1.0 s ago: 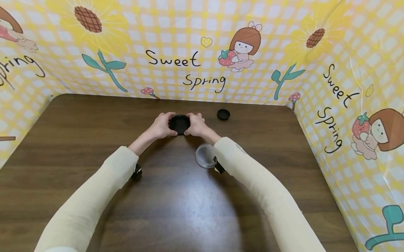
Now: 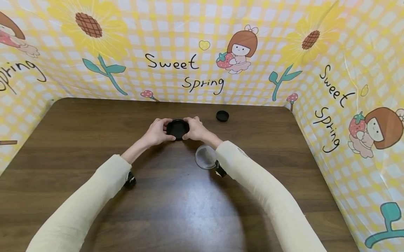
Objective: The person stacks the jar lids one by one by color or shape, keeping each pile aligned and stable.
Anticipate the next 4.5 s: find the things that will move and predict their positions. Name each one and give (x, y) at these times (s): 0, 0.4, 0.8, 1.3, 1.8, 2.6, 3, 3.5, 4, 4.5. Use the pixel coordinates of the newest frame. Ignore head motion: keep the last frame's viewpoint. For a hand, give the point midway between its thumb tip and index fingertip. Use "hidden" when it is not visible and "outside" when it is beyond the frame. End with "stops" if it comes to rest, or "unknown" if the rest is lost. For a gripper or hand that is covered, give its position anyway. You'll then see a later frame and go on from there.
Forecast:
large black jar lid: (178, 129) (176, 130) (175, 132) (170, 141) (165, 148) (166, 159) (166, 160) (166, 159) (166, 160) (174, 160)
left hand: (167, 129) (165, 130) (163, 133) (159, 141) (155, 148) (155, 158) (156, 159) (155, 158) (154, 154) (158, 143)
right hand: (177, 127) (176, 127) (176, 130) (171, 139) (168, 146) (167, 156) (167, 156) (166, 156) (170, 151) (184, 140)

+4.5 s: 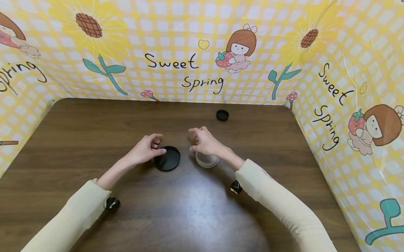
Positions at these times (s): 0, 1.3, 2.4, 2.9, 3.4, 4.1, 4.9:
small black jar lid: (222, 115) (222, 115) (222, 115) (221, 115) (218, 115) (209, 119) (193, 129)
left hand: (158, 143) (202, 121) (214, 114) (212, 115) (210, 116) (201, 118) (185, 129)
right hand: (184, 139) (216, 115) (217, 114) (216, 115) (214, 116) (205, 118) (189, 129)

